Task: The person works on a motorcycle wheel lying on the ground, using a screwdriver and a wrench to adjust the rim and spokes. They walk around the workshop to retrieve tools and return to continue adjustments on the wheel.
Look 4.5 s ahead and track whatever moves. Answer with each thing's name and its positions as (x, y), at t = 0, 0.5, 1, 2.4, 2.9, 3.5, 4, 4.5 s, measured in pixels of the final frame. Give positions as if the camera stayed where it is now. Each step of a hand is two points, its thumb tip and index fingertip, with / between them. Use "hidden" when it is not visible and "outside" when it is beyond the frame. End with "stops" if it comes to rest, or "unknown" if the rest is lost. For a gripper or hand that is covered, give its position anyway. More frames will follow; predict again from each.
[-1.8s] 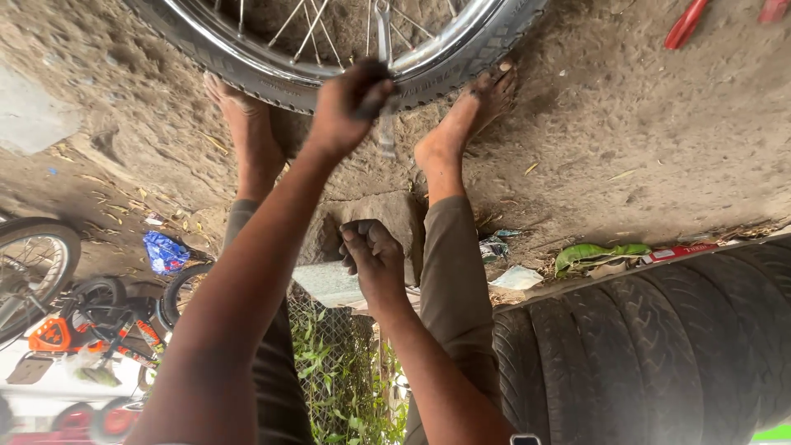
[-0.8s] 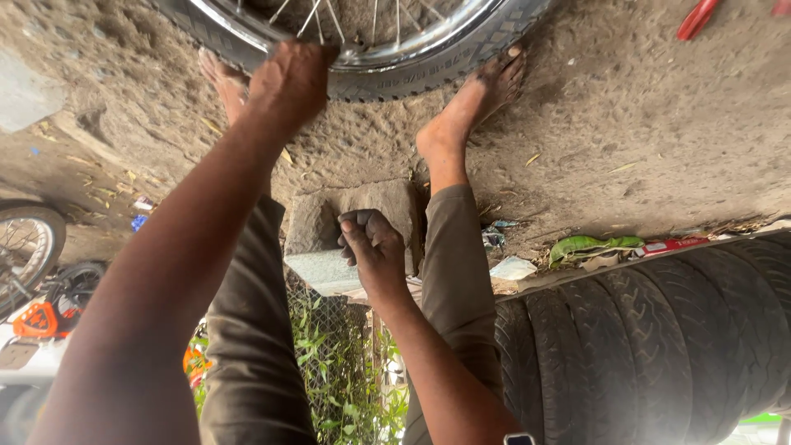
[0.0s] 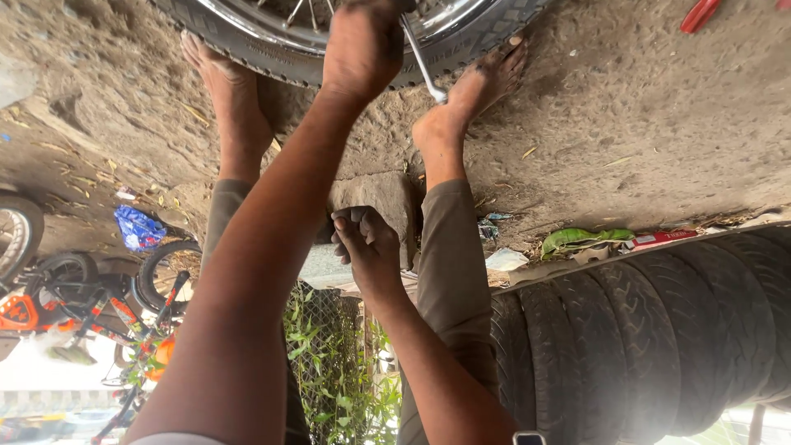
silver ring wrench: (410, 37) (295, 78) (292, 69) (407, 64) (298, 83) (356, 48) (406, 18) (315, 59)
left hand: (381, 18)/outside (307, 67)/(319, 35) (315, 51)/(334, 35) (388, 41)/(403, 31) (304, 72)/(333, 31) (338, 52)/(342, 47) (389, 30)/(406, 6) (327, 63)/(320, 58)

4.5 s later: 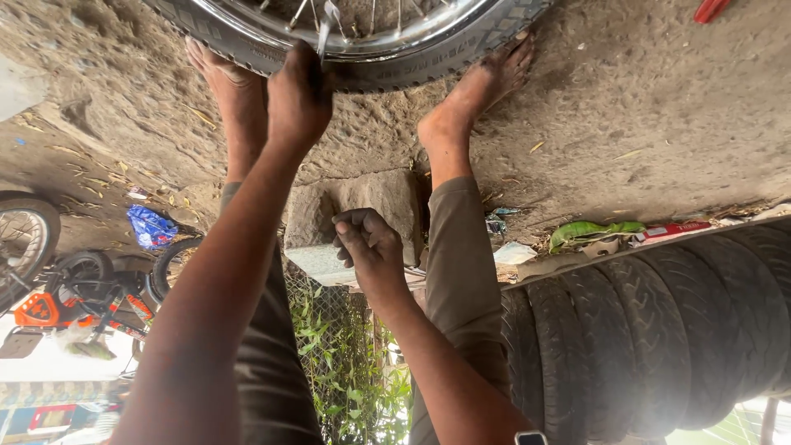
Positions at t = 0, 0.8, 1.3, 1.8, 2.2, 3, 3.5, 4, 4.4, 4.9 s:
silver ring wrench: (319, 59) (288, 61) (354, 37) (420, 12) (378, 41) hidden hidden (428, 11) (361, 57) (301, 79)
left hand: (330, 64)/(323, 59) (314, 56)/(337, 29) (382, 43)/(389, 35) (389, 27)/(403, 5) (383, 41)/(390, 29) (327, 63)/(345, 41) (402, 29)/(410, 18) (395, 27)/outside (361, 57)/(362, 61) (311, 58)/(327, 32)

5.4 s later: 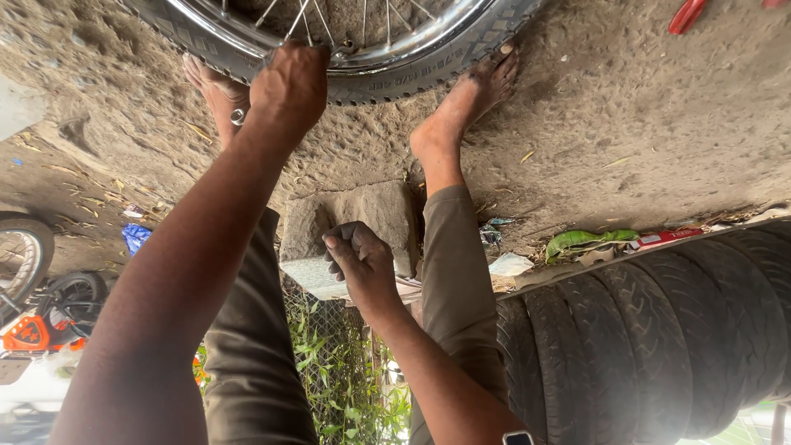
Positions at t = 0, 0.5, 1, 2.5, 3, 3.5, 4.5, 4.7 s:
silver ring wrench: (289, 84) (409, 17) (418, 10) (395, 33) (409, 28) (311, 65) (286, 77) (297, 58)
left hand: (312, 65)/(318, 71) (394, 37)/(394, 25) (382, 26)/(400, 0) (380, 51)/(397, 31) (372, 37)/(400, 9) (311, 89)/(320, 48) (302, 60)/(328, 39) (308, 65)/(328, 49)

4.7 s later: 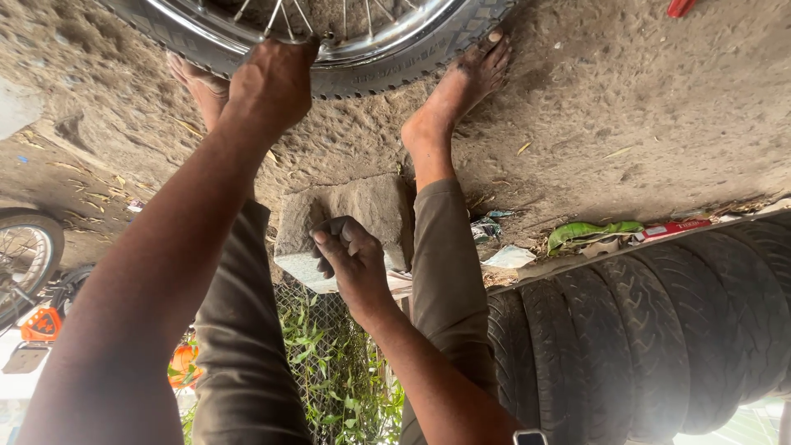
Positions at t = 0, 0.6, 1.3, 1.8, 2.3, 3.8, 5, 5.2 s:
silver ring wrench: (282, 52) (376, 8) (377, 55) (314, 69) (287, 85) (391, 48) (390, 80) (393, 66)
left hand: (292, 59)/(313, 41) (368, 27)/outside (358, 55)/(379, 30) (309, 82)/(307, 47) (300, 68)/(316, 31) (359, 32)/(364, 32) (360, 62)/(361, 46) (377, 31)/(379, 23)

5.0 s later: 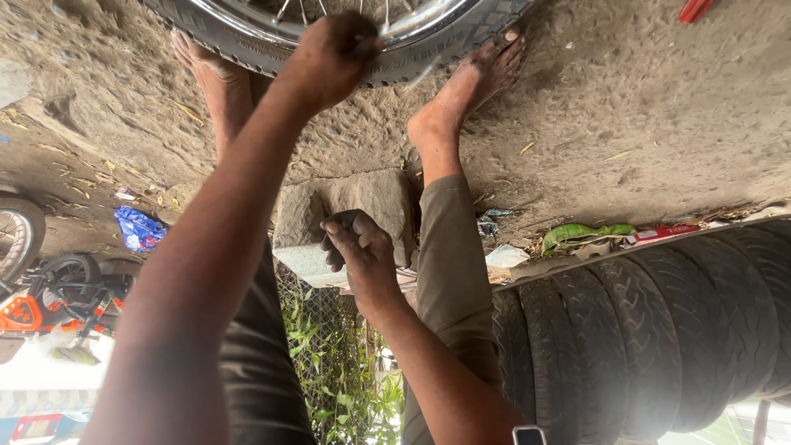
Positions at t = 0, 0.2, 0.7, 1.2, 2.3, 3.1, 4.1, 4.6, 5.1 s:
silver ring wrench: (402, 72) (406, 57) (416, 20) (398, 181) (382, 194) (379, 191) (238, 118) (156, 435) (520, 423)
left hand: (372, 52)/(374, 35) (390, 21)/(392, 13) (361, 27)/(370, 25) (399, 182)/(416, 168) (335, 18)/(340, 17) (331, 18)/(348, 9) (225, 86)/(199, 33) (161, 413)/(153, 433) unknown
right hand: (329, 225)/(326, 233) (328, 226)/(324, 235) (344, 216)/(329, 228) (364, 206)/(365, 208) (364, 208)/(355, 208) (371, 205)/(353, 207) (510, 136)/(502, 126) (619, 339)/(630, 307) (482, 396)/(506, 431)

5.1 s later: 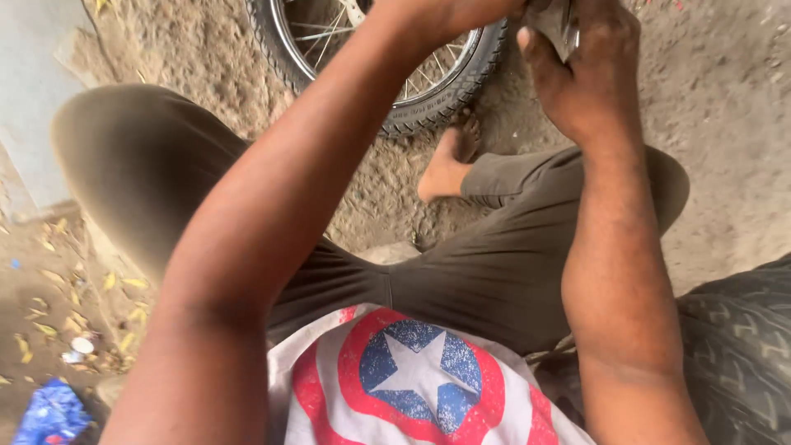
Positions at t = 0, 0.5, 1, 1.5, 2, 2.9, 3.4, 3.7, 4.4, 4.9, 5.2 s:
silver ring wrench: (570, 19) (460, 65) (414, 87) (420, 86) (423, 85) (433, 86) (433, 82) (419, 88) (421, 90) (428, 83) hidden
right hand: (533, 23)/outside (443, 68)/(429, 49) (410, 82)/(414, 90) (406, 91)/(396, 91) (407, 101)/(398, 89) (416, 100)/(406, 84) (404, 102)/(399, 84) (391, 101)/(388, 80) (390, 103)/(387, 80) (395, 103)/(393, 87) (395, 100)/(408, 87)

